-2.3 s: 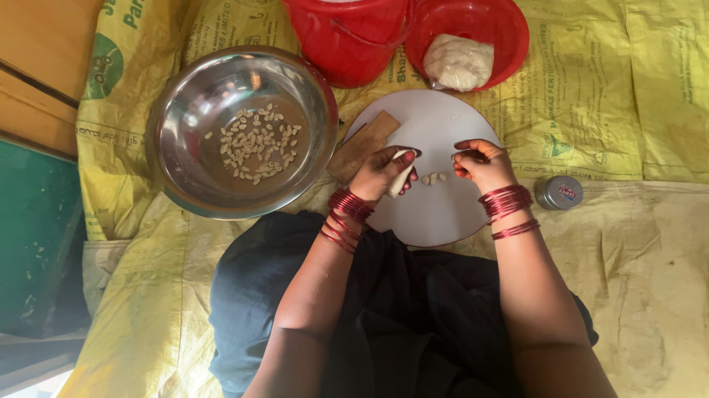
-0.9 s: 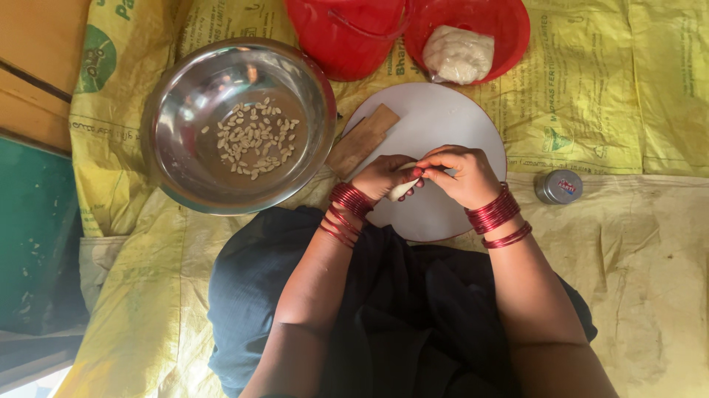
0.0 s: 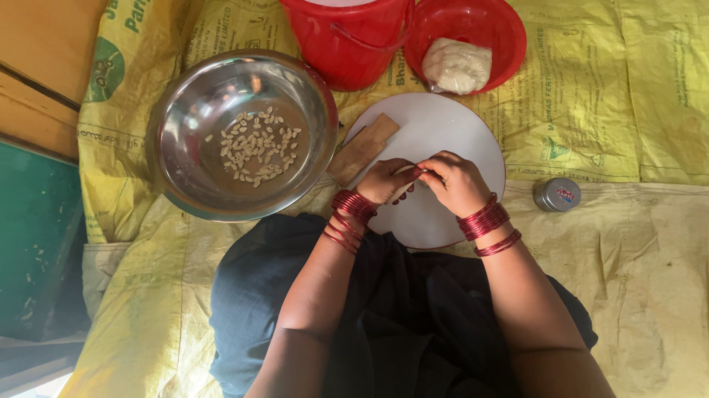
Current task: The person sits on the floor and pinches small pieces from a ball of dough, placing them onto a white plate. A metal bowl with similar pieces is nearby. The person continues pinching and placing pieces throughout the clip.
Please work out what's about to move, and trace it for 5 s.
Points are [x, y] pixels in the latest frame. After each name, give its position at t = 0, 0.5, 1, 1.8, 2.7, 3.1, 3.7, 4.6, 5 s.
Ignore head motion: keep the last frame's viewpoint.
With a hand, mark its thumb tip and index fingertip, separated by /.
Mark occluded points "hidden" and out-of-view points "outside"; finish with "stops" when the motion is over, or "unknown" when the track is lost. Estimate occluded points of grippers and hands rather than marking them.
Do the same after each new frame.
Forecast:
hand-sized lump of white dough: [400, 188] [407, 183] [409, 189] [399, 166] [403, 188] [426, 171] [406, 182] [406, 176] [404, 165]
left hand: [418, 171]/[418, 177] [418, 168]/[422, 174] [421, 173]/[427, 177] [411, 166]/[412, 161] [419, 179]/[425, 175] [424, 178]/[436, 158] [418, 169]/[424, 166] [420, 170]/[423, 171] [417, 166]/[420, 162]
right hand: [422, 174]/[421, 165] [427, 171]/[428, 167] [444, 156]/[441, 153] [457, 167]/[451, 166] [423, 183]/[424, 172] [440, 166]/[442, 167] [425, 173]/[420, 158] [425, 179]/[419, 160] [427, 169]/[426, 160]

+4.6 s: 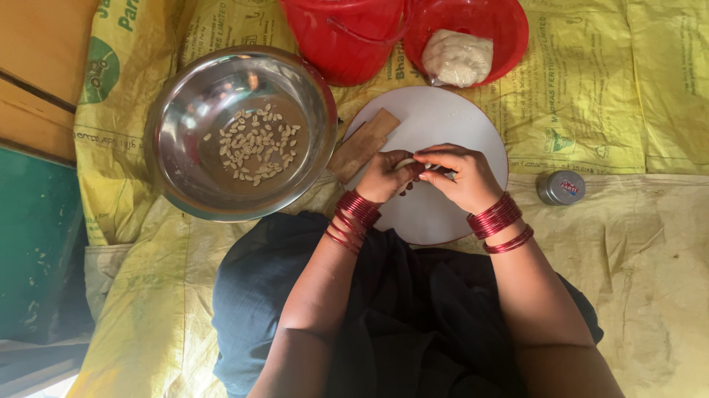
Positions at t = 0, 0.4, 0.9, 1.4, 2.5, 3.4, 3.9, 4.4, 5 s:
hand-sized lump of white dough: [405, 172] [404, 161] [402, 154] [384, 149] [409, 180] [402, 181] [427, 165] [408, 162] [400, 163]
left hand: [420, 166]/[423, 167] [417, 163]/[420, 159] [409, 156]/[411, 143] [395, 149]/[388, 140] [419, 170]/[426, 164] [416, 173]/[422, 166] [424, 170]/[433, 152] [419, 167]/[419, 152] [426, 177]/[433, 161]
right hand: [424, 175]/[419, 156] [426, 166]/[425, 157] [447, 155]/[440, 161] [447, 189]/[453, 179] [425, 173]/[426, 164] [424, 168]/[424, 158] [443, 156]/[441, 160] [427, 168]/[423, 149] [447, 159]/[444, 164]

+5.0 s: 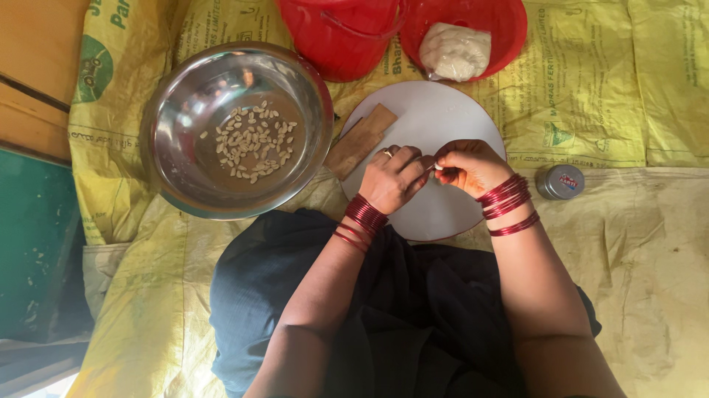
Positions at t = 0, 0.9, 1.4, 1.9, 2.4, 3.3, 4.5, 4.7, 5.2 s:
hand-sized lump of white dough: [399, 160] [389, 162] [408, 172] [409, 167] [407, 173] hidden [403, 173] stops
left hand: [426, 174]/[432, 158] [392, 152]/[393, 144] [414, 167]/[419, 159] [415, 170]/[420, 157] [410, 158]/[418, 159] [415, 167]/[425, 156] [410, 166]/[412, 159] [415, 171]/[415, 160] [417, 168]/[419, 161]
right hand: [446, 156]/[443, 160] [448, 171]/[458, 171] [422, 177]/[416, 156] [426, 161]/[425, 158] [422, 166]/[423, 161] [439, 160]/[439, 149] [443, 165]/[442, 159] [424, 179]/[417, 159] [424, 168]/[422, 162]

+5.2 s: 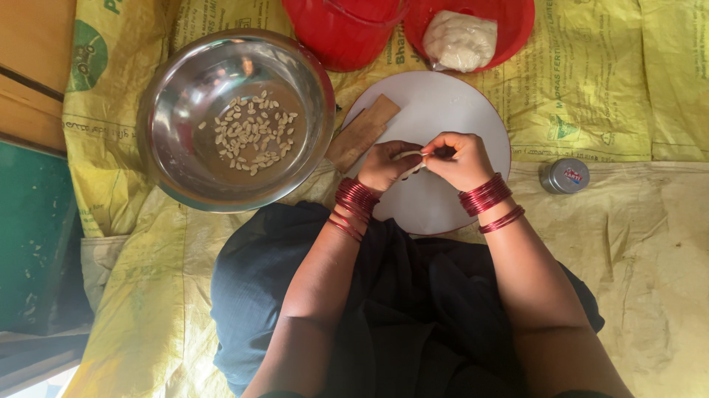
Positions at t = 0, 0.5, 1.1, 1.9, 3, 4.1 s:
hand-sized lump of white dough: [410, 165] [410, 165] [412, 154] [376, 137] [398, 157] [386, 159]
left hand: [420, 159]/[422, 152] [413, 152]/[419, 151] [424, 156]/[424, 145] [387, 132]/[383, 120] [423, 155]/[421, 155] [387, 135]/[388, 142]
right hand: [427, 159]/[425, 153] [422, 166]/[420, 149] [433, 151]/[433, 147] [445, 152]/[435, 155] [427, 160]/[424, 146] [472, 173]/[465, 171]

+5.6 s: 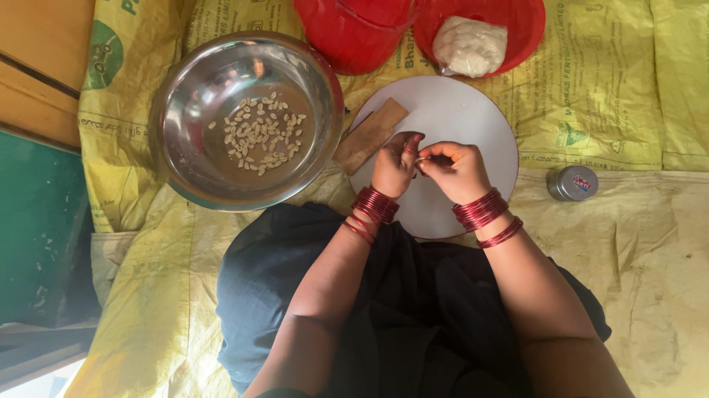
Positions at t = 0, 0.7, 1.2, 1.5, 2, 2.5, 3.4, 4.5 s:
hand-sized lump of white dough: [417, 164] [418, 164] [426, 153] [420, 153] [411, 153] [402, 154] [398, 169] [400, 171]
small pinched dough piece: hidden hidden hidden [435, 157] [431, 155] [433, 154] [442, 144] [469, 176]
left hand: [417, 138]/[421, 137] [412, 139]/[418, 162] [424, 160]/[421, 156] [422, 159]/[421, 152] [397, 130]/[400, 148] [425, 152]/[426, 151] [398, 150]/[403, 153] [405, 134]/[413, 137]
right hand: [424, 162]/[422, 156] [424, 167]/[422, 155] [440, 153]/[435, 152] [445, 155]/[439, 159] [439, 157]/[432, 147] [428, 160]/[433, 145] [446, 150]/[442, 144] [471, 159]/[477, 159]

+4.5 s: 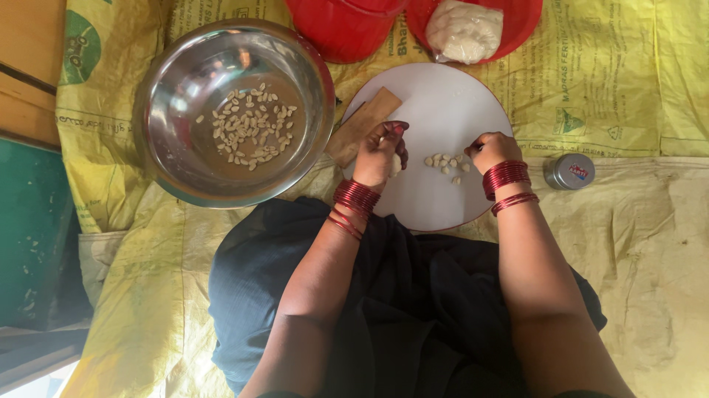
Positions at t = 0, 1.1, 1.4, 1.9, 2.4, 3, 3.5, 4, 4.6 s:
hand-sized lump of white dough: [394, 164] [409, 170] [418, 173] [413, 173] [417, 168] [415, 175] [424, 150] [402, 137] [400, 144]
left hand: [399, 126]/[408, 129] [399, 129]/[426, 128] [430, 146]/[435, 134] [426, 154]/[432, 161] [431, 162]/[433, 161] [429, 157]/[435, 159] [433, 155]/[434, 147] [406, 140]/[417, 139] [407, 140]/[407, 129]
right hand: [468, 149]/[474, 149] [420, 159]/[416, 153] [444, 147]/[440, 140] [440, 167]/[430, 142] [441, 158]/[443, 153] [434, 166]/[428, 146] [463, 134]/[461, 127] [484, 124]/[485, 118] [480, 160]/[482, 154]

